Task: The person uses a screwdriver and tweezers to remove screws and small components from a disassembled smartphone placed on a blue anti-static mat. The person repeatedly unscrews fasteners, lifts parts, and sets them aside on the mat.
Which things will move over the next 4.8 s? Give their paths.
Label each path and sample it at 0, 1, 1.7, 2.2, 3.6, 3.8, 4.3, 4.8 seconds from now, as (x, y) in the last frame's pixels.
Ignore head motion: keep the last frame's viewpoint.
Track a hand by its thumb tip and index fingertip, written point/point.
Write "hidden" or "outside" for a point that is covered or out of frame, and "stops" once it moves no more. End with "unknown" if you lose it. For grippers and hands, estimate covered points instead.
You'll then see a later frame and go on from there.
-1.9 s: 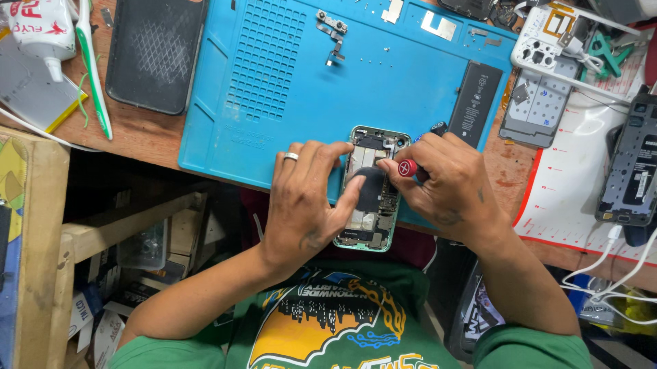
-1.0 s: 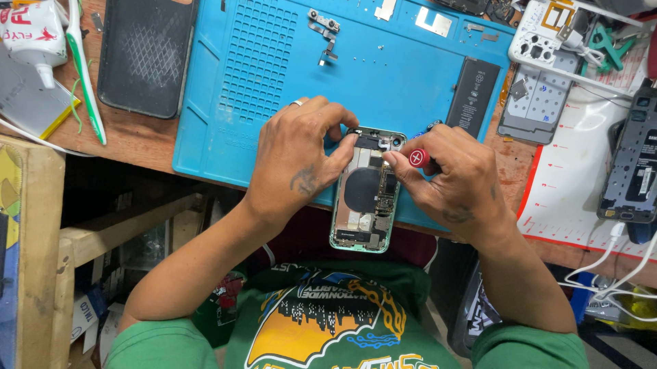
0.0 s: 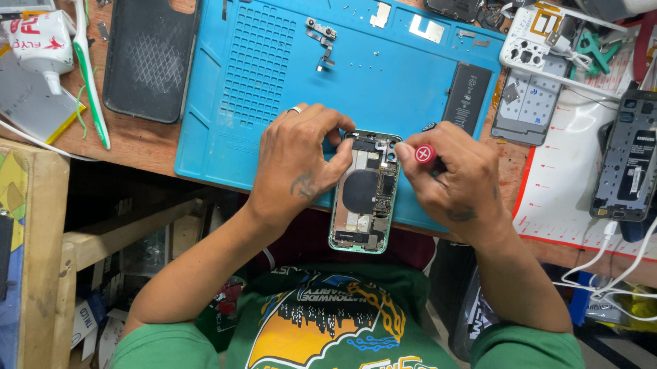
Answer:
red-capped silver screwdriver: (428, 158) (464, 110) (275, 151) (280, 144) (261, 142) (252, 146) (232, 153) (267, 146)
left hand: (349, 141)/(347, 130) (347, 171)/(344, 117) (343, 172)/(339, 115) stops
right hand: (403, 147)/(410, 152) (459, 109)/(519, 56) (355, 143)/(379, 96) (350, 145)/(369, 93) (340, 144)/(366, 96) (336, 146)/(358, 99) (334, 146)/(343, 99) (337, 142)/(352, 89)

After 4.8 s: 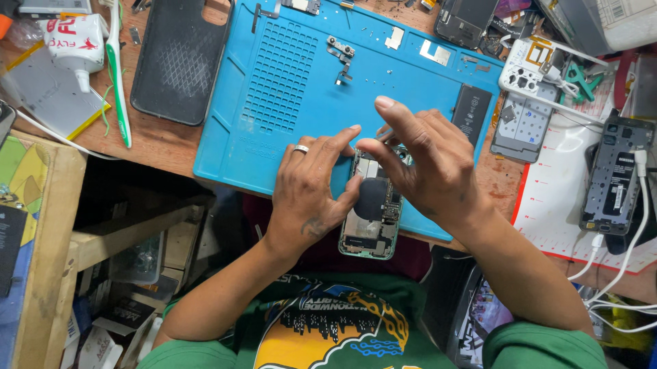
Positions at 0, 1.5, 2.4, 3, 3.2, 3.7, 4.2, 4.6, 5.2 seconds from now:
red-capped silver screwdriver: (384, 134) (502, 178) (511, 185) stops
blue-capped screwdriver: (424, 159) (424, 159) (437, 176) (467, 140) (416, 152) (391, 149) (383, 152) (381, 147) (382, 159)
right hand: (359, 150)/(384, 101) (486, 184)/(501, 147) (431, 184)/(444, 174) (431, 156)/(473, 123) (391, 154)/(438, 109) (376, 152)/(399, 117) (366, 155)/(389, 116) (361, 154)/(379, 113) (373, 161)/(379, 135)

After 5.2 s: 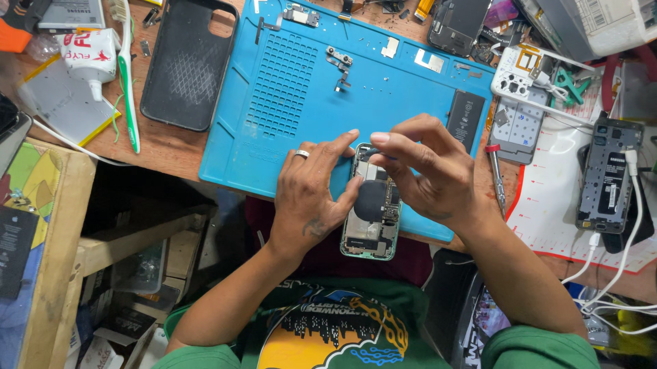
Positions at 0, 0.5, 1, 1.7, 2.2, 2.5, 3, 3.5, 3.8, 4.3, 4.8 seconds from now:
blue-capped screwdriver: (378, 152) (380, 155) (386, 152) (387, 150) (403, 143) (408, 142) (420, 141) (447, 129) (435, 135) (413, 135) (408, 136)
left hand: (360, 179)/(357, 130) (360, 181)/(357, 131) (360, 180)/(356, 132) (360, 180)/(357, 132) (360, 181)/(355, 134) (362, 171)/(362, 138) (374, 160)/(371, 151) (359, 120)/(356, 118) (355, 118)/(355, 111) (352, 123)/(354, 108) (350, 124)/(353, 108)
right hand: (371, 161)/(376, 135) (371, 162)/(379, 138) (380, 158)/(387, 131) (374, 160)/(393, 124) (392, 156)/(423, 115) (396, 155)/(431, 113) (404, 158)/(448, 112) (430, 140)/(495, 95) (419, 148)/(472, 103) (400, 149)/(436, 105) (396, 149)/(427, 108)

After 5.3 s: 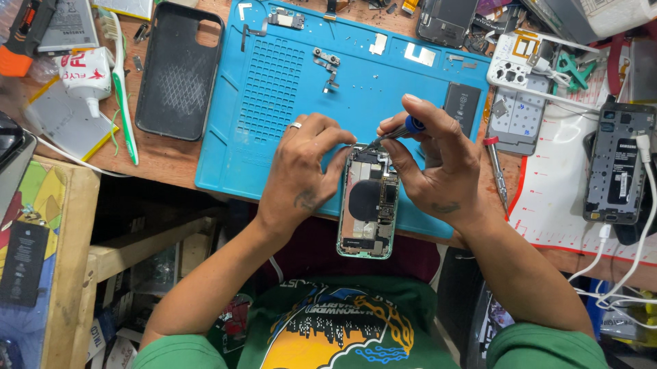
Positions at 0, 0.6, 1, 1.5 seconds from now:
blue-capped screwdriver: (394, 133) (401, 132) (418, 128) (426, 126)
left hand: (349, 152)/(350, 141) (360, 164)/(356, 150) (355, 150)/(353, 142) (341, 122)/(339, 114)
right hand: (385, 148)/(407, 102) (390, 147)/(420, 98) (403, 142)/(444, 93) (410, 139)/(457, 90)

